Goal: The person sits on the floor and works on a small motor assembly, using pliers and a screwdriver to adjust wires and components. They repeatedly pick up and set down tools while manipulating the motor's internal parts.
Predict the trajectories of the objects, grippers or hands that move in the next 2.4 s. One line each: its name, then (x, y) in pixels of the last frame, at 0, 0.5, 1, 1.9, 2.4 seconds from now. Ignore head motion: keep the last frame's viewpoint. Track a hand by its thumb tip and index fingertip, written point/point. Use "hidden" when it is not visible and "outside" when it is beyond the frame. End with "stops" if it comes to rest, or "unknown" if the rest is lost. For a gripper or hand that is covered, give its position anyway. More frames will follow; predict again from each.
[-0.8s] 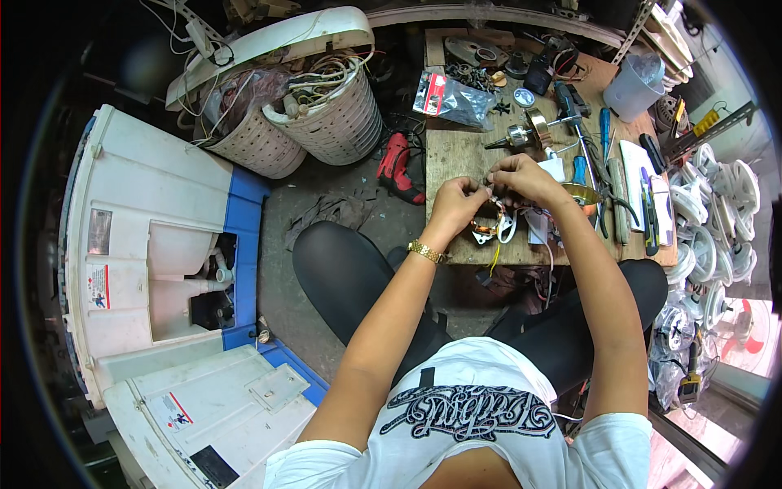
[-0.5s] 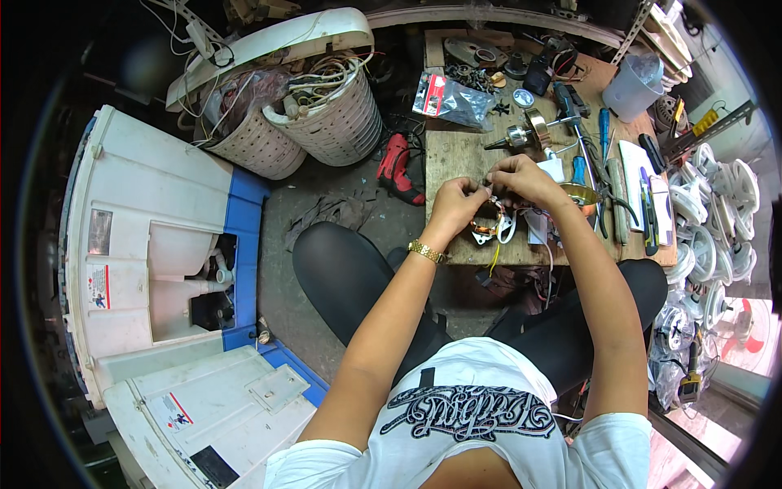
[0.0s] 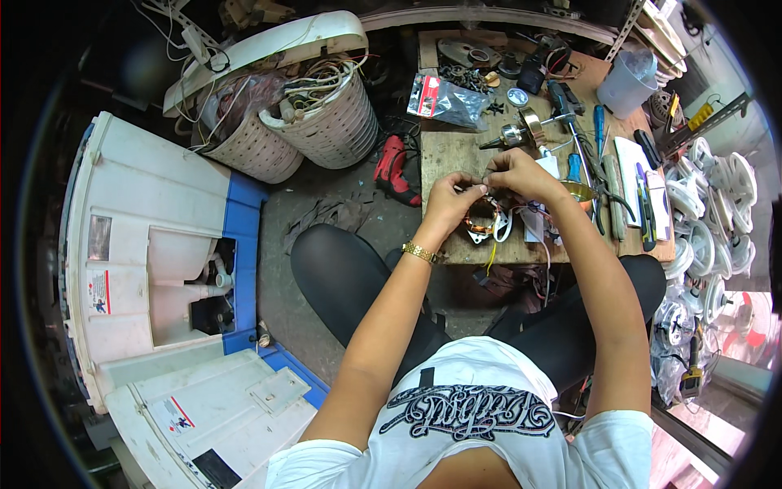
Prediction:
left hand: (484, 187)/(481, 189) (479, 198)/(476, 195) (475, 201)/(469, 193) stops

